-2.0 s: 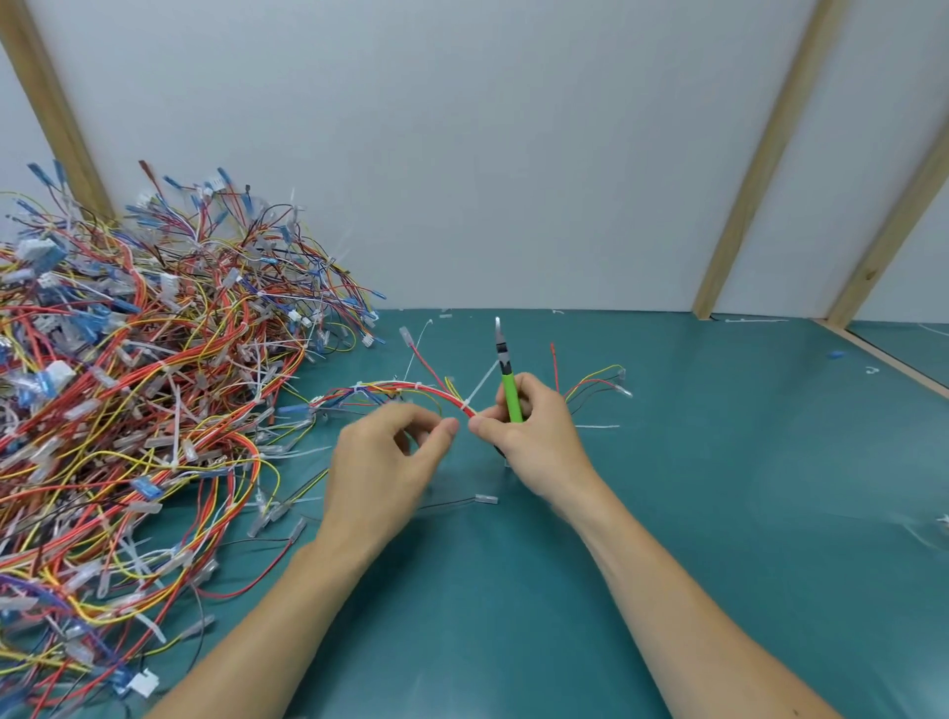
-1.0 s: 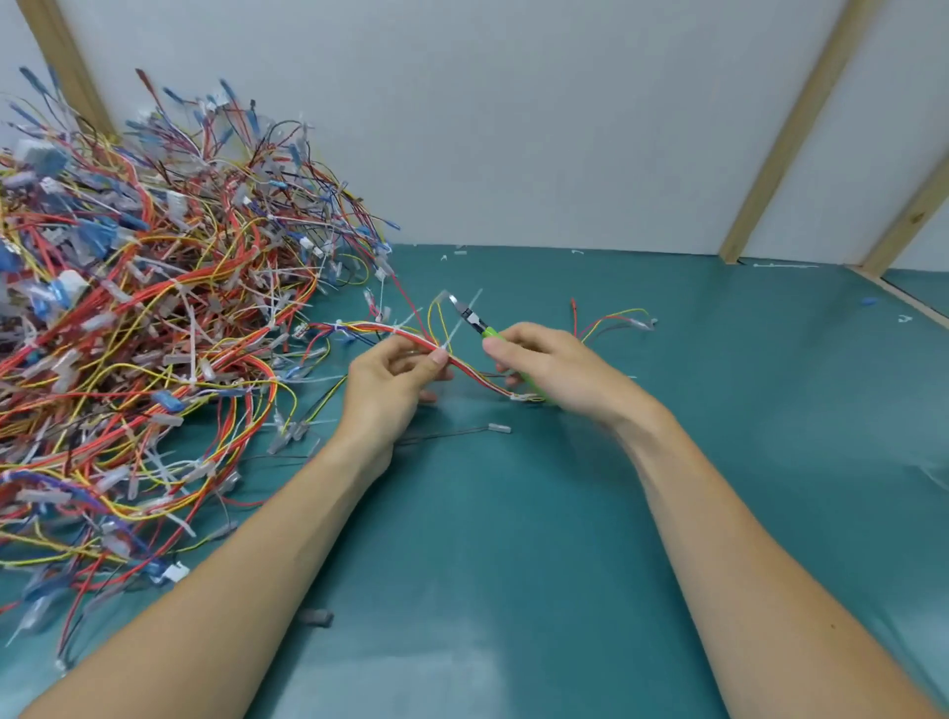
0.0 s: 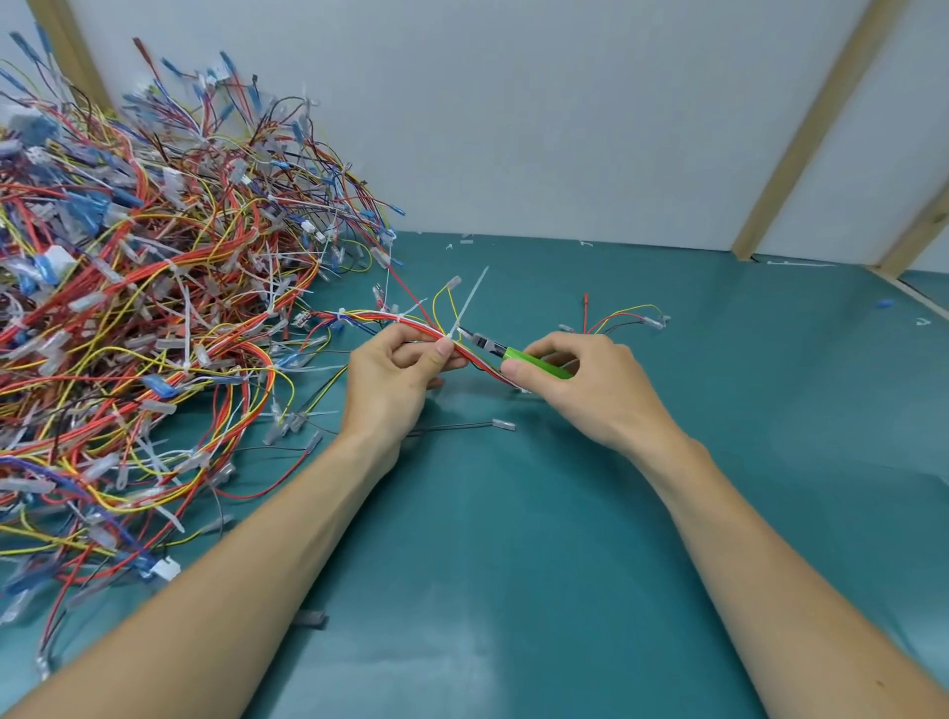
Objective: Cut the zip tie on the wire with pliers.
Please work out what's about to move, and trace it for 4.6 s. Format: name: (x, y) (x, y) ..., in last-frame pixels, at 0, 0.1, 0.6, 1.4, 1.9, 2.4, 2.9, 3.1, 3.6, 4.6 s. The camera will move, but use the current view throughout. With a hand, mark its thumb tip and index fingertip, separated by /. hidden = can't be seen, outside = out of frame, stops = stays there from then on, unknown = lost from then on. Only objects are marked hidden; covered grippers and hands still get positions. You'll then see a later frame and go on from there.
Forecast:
green-handled cutting pliers: (513, 354) (512, 354) (511, 357) (487, 351) (487, 347) (541, 326) (565, 322) (524, 349) (537, 332) (529, 336)
red and yellow wire harness with zip ties: (463, 351) (462, 351) (461, 347) (463, 351) (464, 348) (467, 348) (455, 351) (452, 346) (451, 331) (445, 321)
left hand: (448, 339)/(441, 343) (448, 341)/(439, 343) (455, 343)/(449, 347) (456, 343)/(450, 353) (458, 340)/(452, 348) (451, 333)/(453, 327) (417, 325)/(416, 327) (421, 316)/(421, 319) (488, 360)/(492, 370) (483, 345)/(483, 351)
right hand: (505, 360)/(520, 371) (504, 360)/(519, 370) (503, 363)/(517, 366) (501, 349)/(535, 382) (503, 344)/(523, 384) (541, 368)/(541, 348) (557, 370)/(556, 348) (522, 387)/(529, 366) (514, 372)/(529, 361) (508, 361)/(522, 362)

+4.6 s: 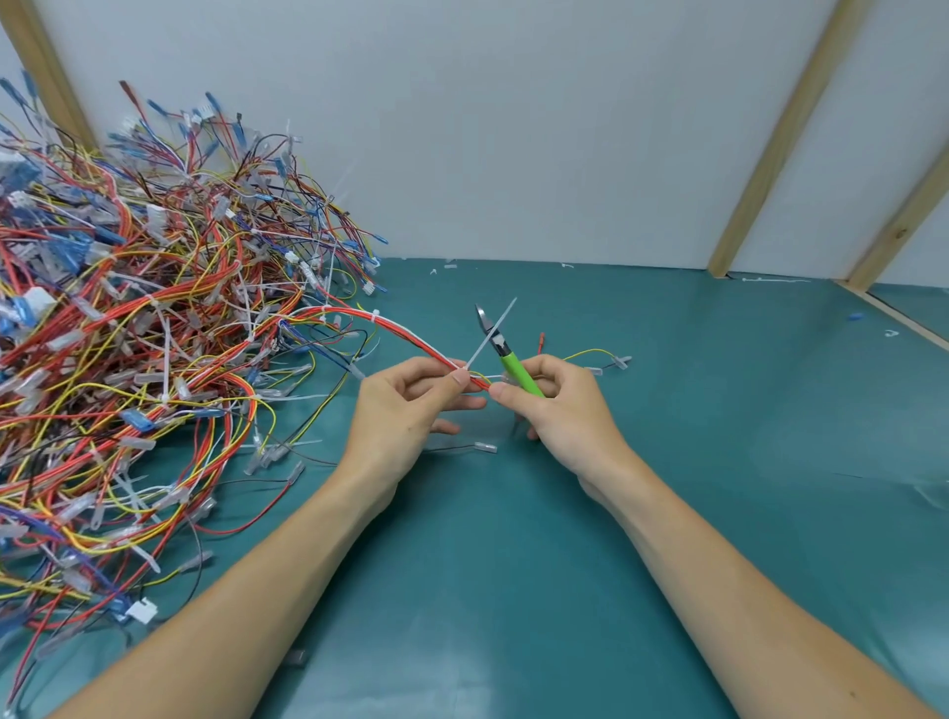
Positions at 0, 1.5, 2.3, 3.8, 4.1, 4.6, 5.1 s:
green-handled cutting pliers: (510, 360) (501, 381) (492, 376) (493, 377) (493, 379) (486, 375) (486, 375)
red and yellow wire harness with zip ties: (427, 348) (408, 323) (408, 323) (412, 327) stops
left hand: (464, 370)/(465, 376) (440, 353)/(445, 359) (441, 351)/(446, 358) (448, 356)/(454, 366) stops
right hand: (490, 385)/(504, 385) (495, 388)/(512, 400) (498, 385)/(508, 399) (496, 388)/(512, 405) (495, 390)/(522, 415) (495, 377)/(527, 410) (494, 382)/(533, 411)

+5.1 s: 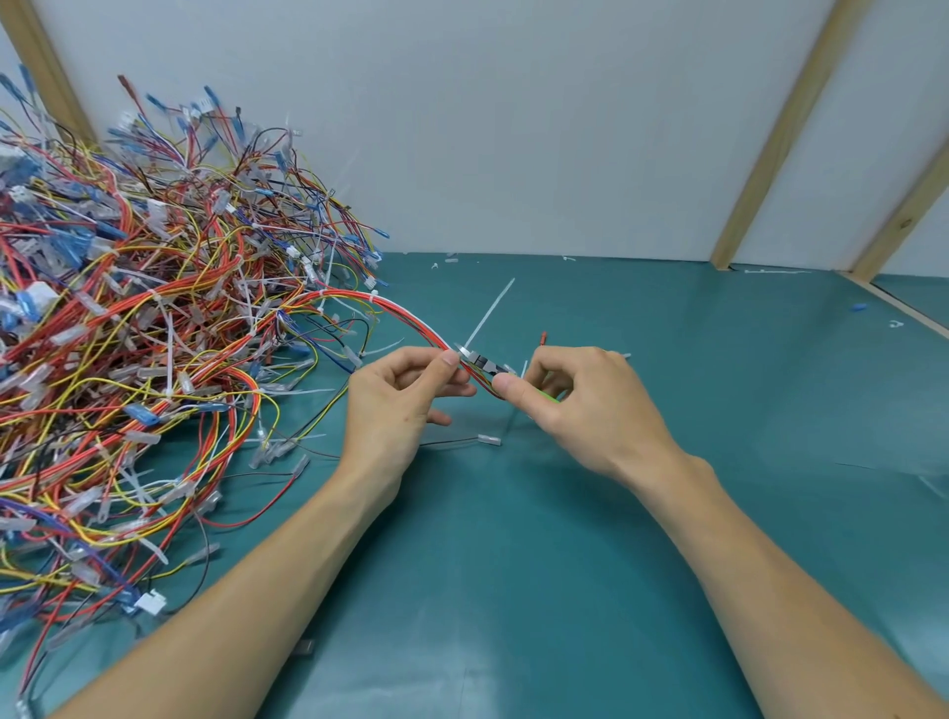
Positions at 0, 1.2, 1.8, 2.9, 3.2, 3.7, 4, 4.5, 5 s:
green-handled cutting pliers: (489, 368) (530, 341) (540, 341) (532, 351) (528, 368) (519, 368) (547, 343) (542, 348) (571, 333)
red and yellow wire harness with zip ties: (415, 322) (412, 322) (413, 350) (394, 325) (400, 322) (405, 313) (424, 291) (417, 292) (386, 302)
left hand: (452, 350)/(458, 361) (451, 348)/(453, 359) (473, 372)/(470, 378) (429, 330)/(438, 345) (432, 326)/(440, 350) (427, 324)/(435, 334) (488, 382)/(492, 374) (501, 383)/(505, 375) (443, 349)/(440, 354)
right hand: (497, 374)/(536, 403) (523, 341)/(532, 382) (509, 374)/(526, 368) (512, 392)/(526, 367) (509, 402)/(524, 382) (488, 405)/(506, 390) (500, 379)/(516, 363) (494, 372)/(514, 366) (539, 341)/(542, 347)

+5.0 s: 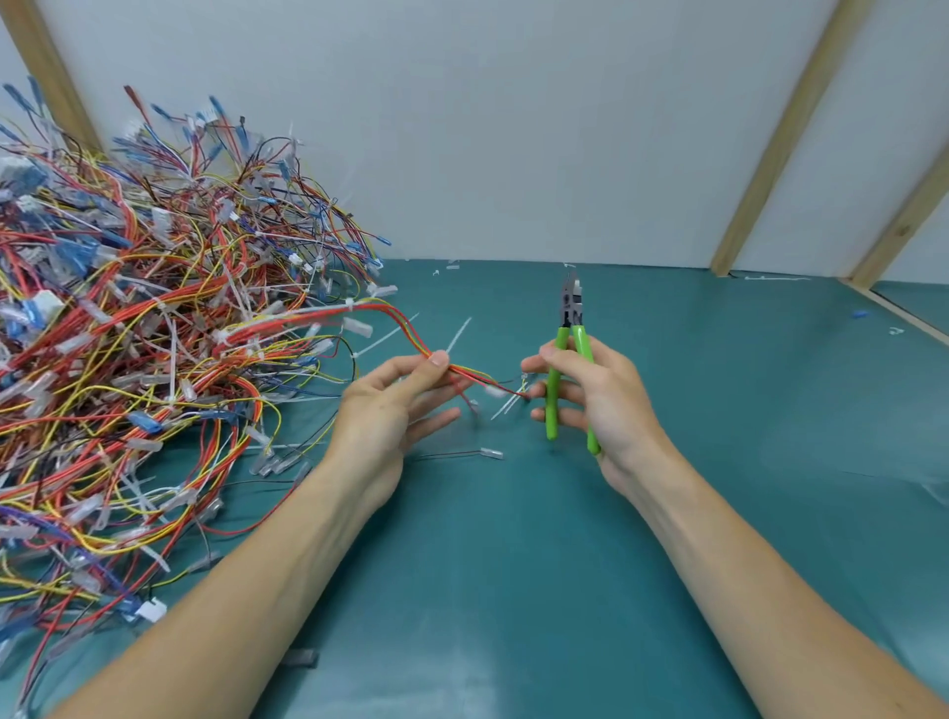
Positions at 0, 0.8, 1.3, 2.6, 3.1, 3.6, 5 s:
green-handled cutting pliers: (572, 341) (487, 381) (506, 393) (506, 398) (506, 401) (503, 398) (529, 358)
red and yellow wire harness with zip ties: (389, 310) (382, 309) (379, 302) (392, 319) (395, 320) (399, 320) (404, 326)
left hand: (445, 356)/(442, 361) (432, 344)/(432, 348) (431, 344)/(434, 351) (449, 358)/(444, 368) (451, 362)/(445, 373) (451, 362)/(445, 373) (467, 374)/(483, 375)
right hand: (540, 348)/(543, 354) (498, 389)/(497, 409) (512, 376)/(497, 413) (504, 376)/(513, 422) (506, 380)/(527, 426) (503, 380)/(527, 424) (494, 401)/(510, 381)

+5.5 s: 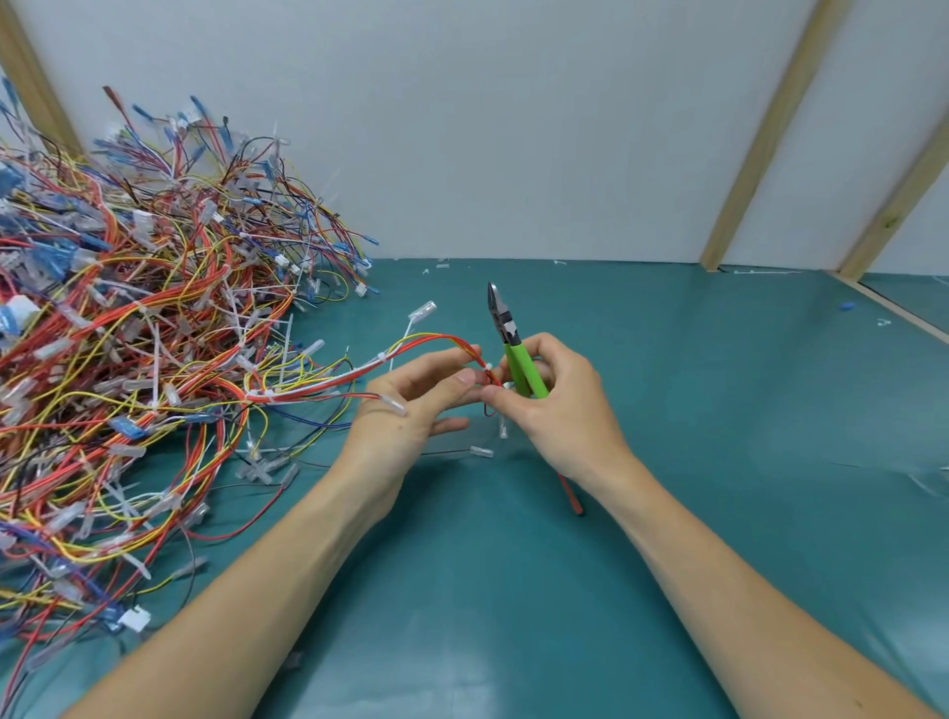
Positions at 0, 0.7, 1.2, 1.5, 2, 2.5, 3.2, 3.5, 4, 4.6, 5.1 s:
green-handled cutting pliers: (517, 354) (609, 332) (640, 293) (690, 280) (509, 360) (521, 352) (561, 328) (517, 356) (500, 364) (505, 368) (494, 387)
red and yellow wire harness with zip ties: (415, 340) (459, 354) (479, 404) (472, 414) (460, 389) (472, 389) (492, 415) (475, 392) (455, 403) (475, 390) (468, 410)
left hand: (469, 376)/(477, 355) (340, 320)/(388, 323) (456, 365)/(476, 356) (443, 377)/(458, 372) (457, 366)/(477, 367) (448, 357)/(452, 362) (462, 378)/(456, 387) (458, 369)/(454, 379) (429, 349)/(433, 354) (450, 349)/(451, 343) (444, 400)/(453, 394)
right hand: (481, 390)/(503, 377) (602, 350)/(614, 340) (647, 342)/(643, 302) (667, 322)/(688, 274) (463, 399)/(487, 388) (473, 397)/(503, 388) (517, 362)/(543, 351) (477, 391)/(498, 384) (453, 407)/(481, 384) (486, 395)/(501, 380) (485, 414)/(488, 401)

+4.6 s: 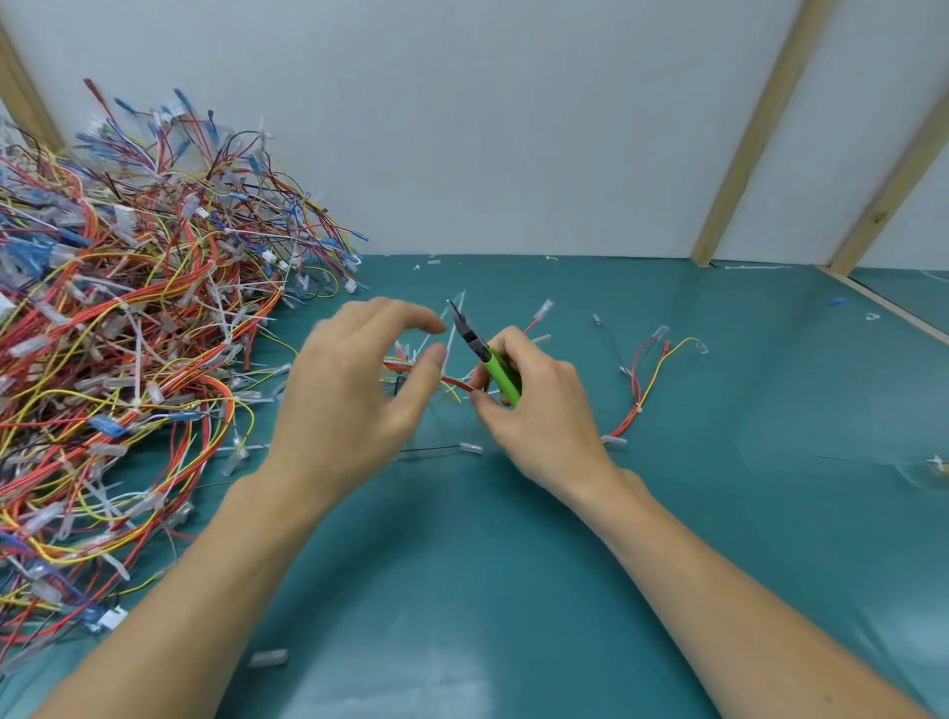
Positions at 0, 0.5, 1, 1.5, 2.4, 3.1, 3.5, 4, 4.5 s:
green-handled cutting pliers: (494, 363) (483, 382) (506, 393) (493, 405) (480, 413) (479, 423) (440, 440) (474, 396) (473, 406)
red and yellow wire harness with zip ties: (463, 385) (456, 406) (454, 408) (453, 426) (449, 427) (454, 437) (454, 451) (450, 445) (459, 427)
left hand: (436, 344)/(437, 338) (432, 397)/(442, 390) (420, 385)/(413, 384) (426, 374)/(422, 387) (435, 376)/(429, 386) (438, 385)/(433, 396) (429, 374)/(427, 384) (368, 346)/(369, 363) (405, 390)/(393, 405)
right hand: (475, 390)/(490, 376) (474, 410)/(477, 397) (483, 414)/(508, 406) (474, 426)/(501, 400) (458, 434)/(481, 402) (457, 442)/(480, 423) (441, 424)/(494, 446) (450, 431)/(482, 410) (482, 430)/(487, 425)

